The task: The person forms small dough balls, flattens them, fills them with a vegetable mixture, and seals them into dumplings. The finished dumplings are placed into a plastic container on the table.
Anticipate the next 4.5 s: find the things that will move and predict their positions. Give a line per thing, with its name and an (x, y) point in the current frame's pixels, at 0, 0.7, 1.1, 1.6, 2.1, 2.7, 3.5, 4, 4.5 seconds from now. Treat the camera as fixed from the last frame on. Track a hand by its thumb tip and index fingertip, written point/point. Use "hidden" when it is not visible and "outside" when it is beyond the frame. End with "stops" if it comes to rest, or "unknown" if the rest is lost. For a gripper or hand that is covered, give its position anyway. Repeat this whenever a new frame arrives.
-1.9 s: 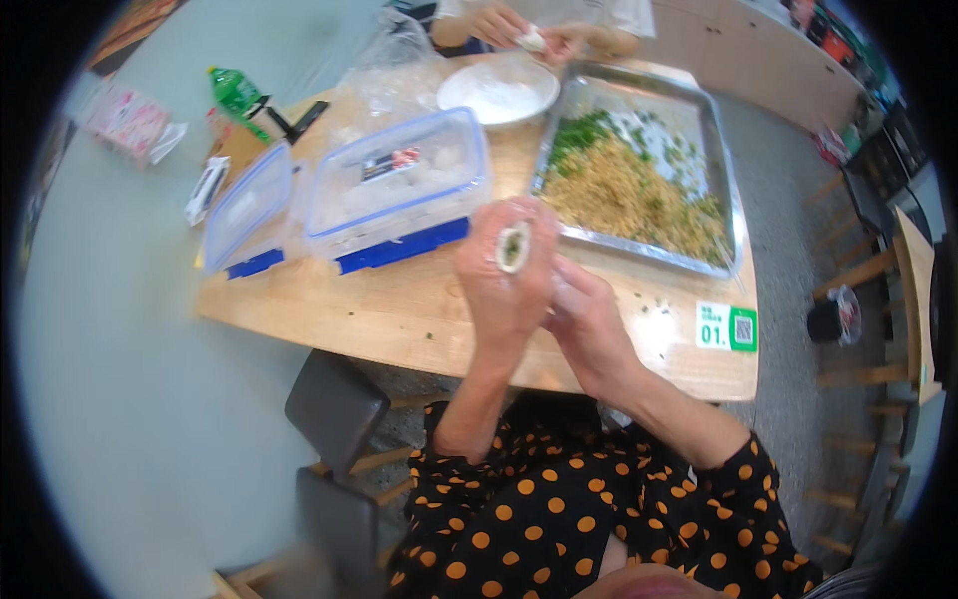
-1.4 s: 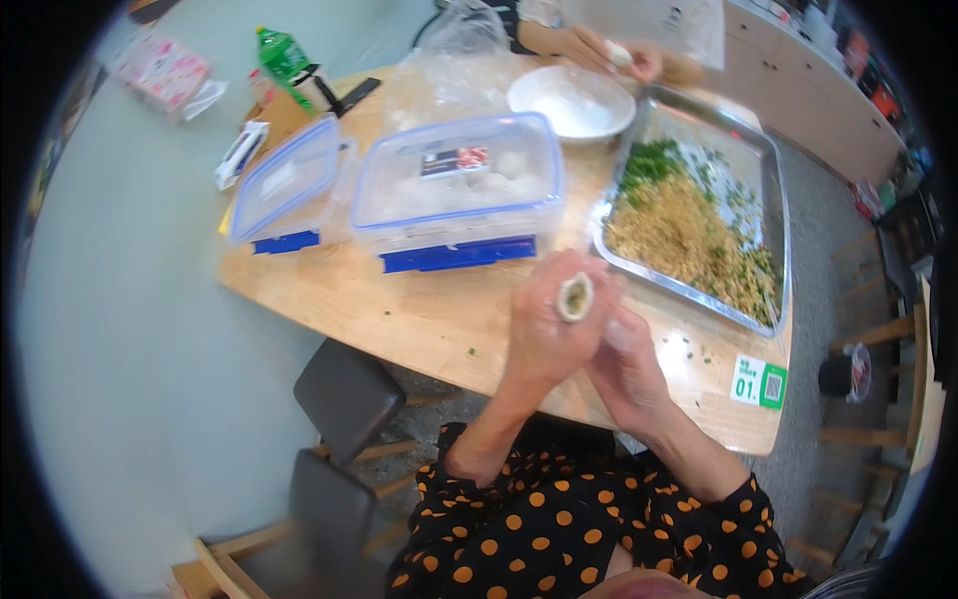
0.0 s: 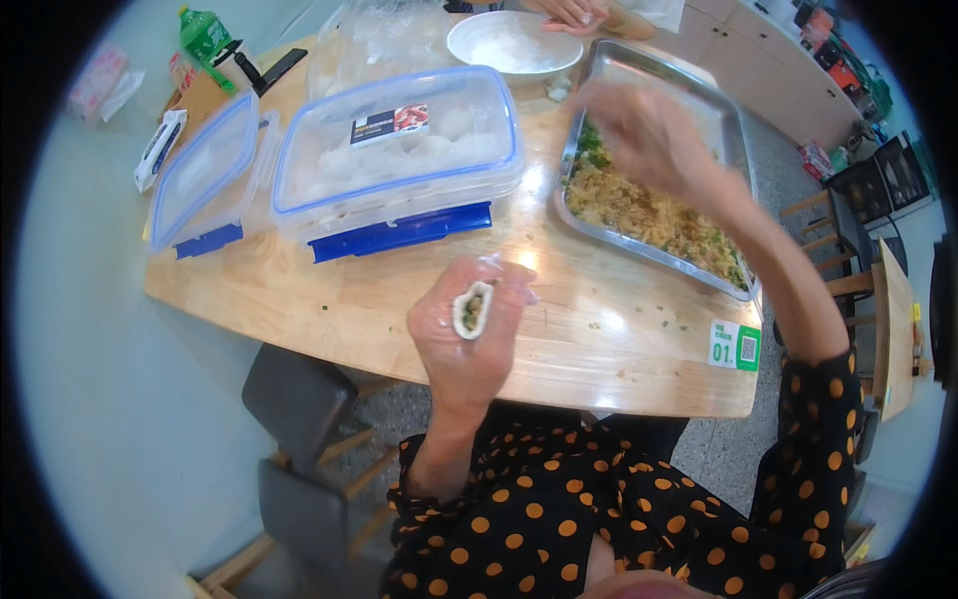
white filled dumpling: (473, 310) (526, 306) (526, 313) (517, 308) (547, 293) (576, 302) (554, 339) (561, 342) (585, 335)
left hand: (515, 276)/(515, 283) (575, 285)/(558, 284) (590, 282)/(573, 303) (562, 280)/(567, 296) (593, 254)/(588, 256) (638, 274)/(612, 284) (587, 322)/(577, 330) (592, 333)/(598, 324) (604, 339)/(608, 313)
right hand: (615, 123)/(579, 113) (566, 325)/(524, 299) (568, 324)/(527, 292) (566, 314)/(528, 286) (599, 301)/(557, 269) (611, 307)/(573, 273) (623, 348)/(615, 297) (599, 376)/(593, 329) (632, 332)/(622, 259)

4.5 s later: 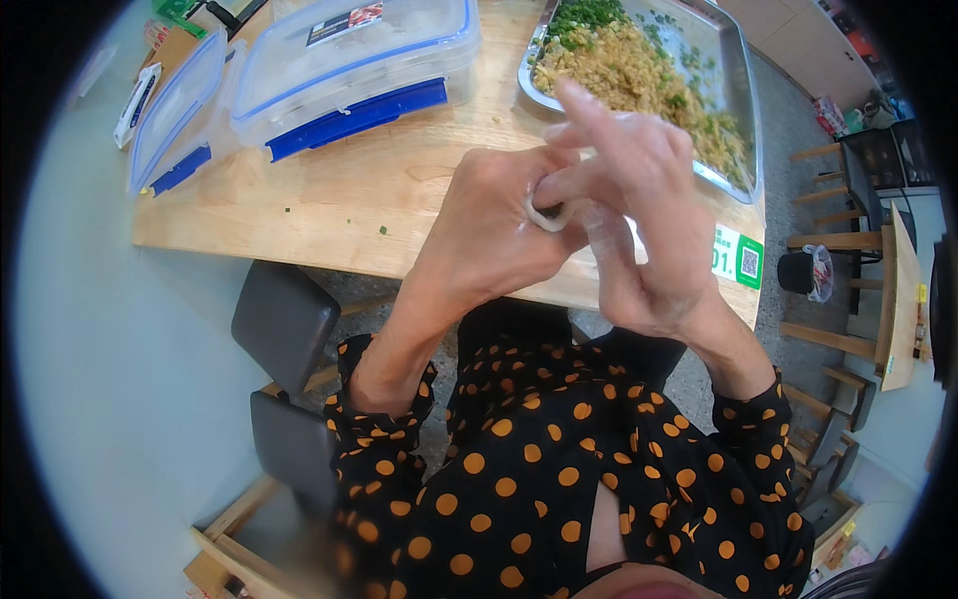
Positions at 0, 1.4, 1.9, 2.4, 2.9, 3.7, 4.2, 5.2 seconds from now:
white filled dumpling: (546, 205) (473, 132) (477, 165) (476, 167) (485, 173) (463, 178) (459, 193) (442, 222)
left hand: (575, 218)/(579, 190) (538, 96)/(520, 112) (545, 126)/(533, 139) (554, 131)/(546, 138) (541, 132)/(555, 146) (535, 130)/(544, 128) (528, 146)/(546, 156) (505, 182)/(545, 173)
right hand: (603, 202)/(567, 91) (526, 169)/(481, 128) (530, 169)/(476, 160) (537, 182)/(477, 159) (539, 177)/(483, 152) (531, 180)/(483, 151) (526, 181)/(475, 159) (499, 205)/(451, 203)

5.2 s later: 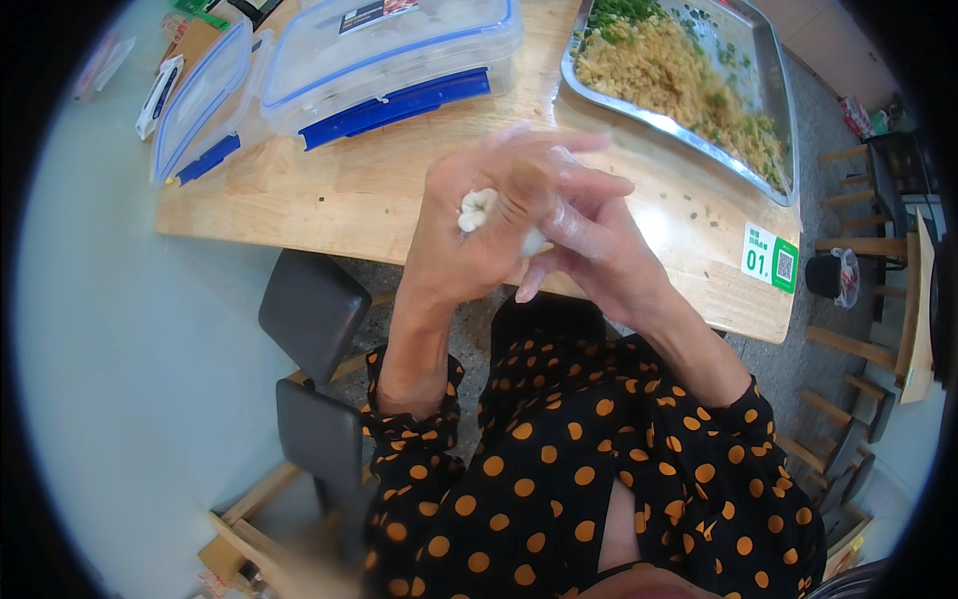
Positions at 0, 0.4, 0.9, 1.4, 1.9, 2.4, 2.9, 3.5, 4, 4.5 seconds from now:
white filled dumpling: (491, 216) (522, 207) (528, 195) (532, 217) (541, 230) (537, 236) (560, 238) (570, 211) (492, 208) (522, 225)
left hand: (561, 177)/(596, 169) (604, 202)/(606, 143) (593, 168)/(595, 127) (558, 159)/(615, 181) (605, 255)/(631, 169) (602, 214)/(620, 164) (601, 273)/(655, 176) (551, 223)/(595, 145) (452, 165)/(516, 160) (526, 186)/(554, 184)
right hand: (549, 199)/(497, 196) (571, 187)/(502, 208) (579, 197)/(512, 195) (563, 220)/(516, 192) (591, 197)/(528, 229) (589, 211)/(525, 220) (596, 190)/(529, 232) (613, 179)/(533, 215) (556, 302)/(533, 292) (557, 204)/(538, 177)

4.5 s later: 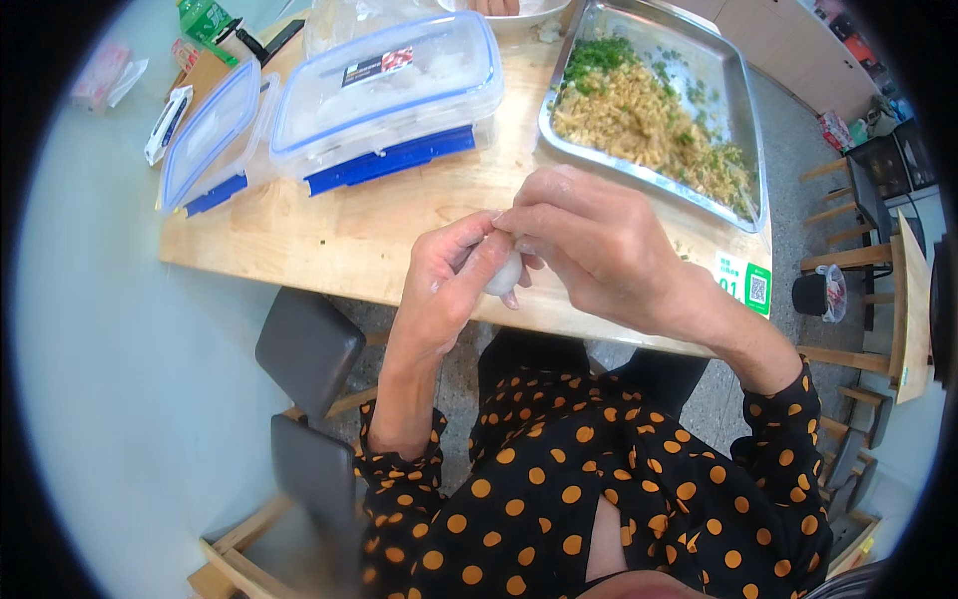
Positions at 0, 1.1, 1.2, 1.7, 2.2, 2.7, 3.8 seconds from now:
white filled dumpling: (503, 268) (513, 257) (515, 261) (526, 280) (461, 255) (509, 273) (535, 264)
left hand: (505, 233)/(531, 231) (486, 224)/(538, 220) (489, 231)/(539, 221) (507, 244)/(561, 246) (421, 217)/(464, 186) (449, 217)/(499, 196) (472, 221)/(524, 208)
right hand: (533, 248)/(515, 225) (573, 25)/(568, 20) (573, 26)/(565, 23) (580, 48)/(561, 36) (539, 83)/(520, 62) (526, 275)/(511, 234) (540, 261)/(520, 232)

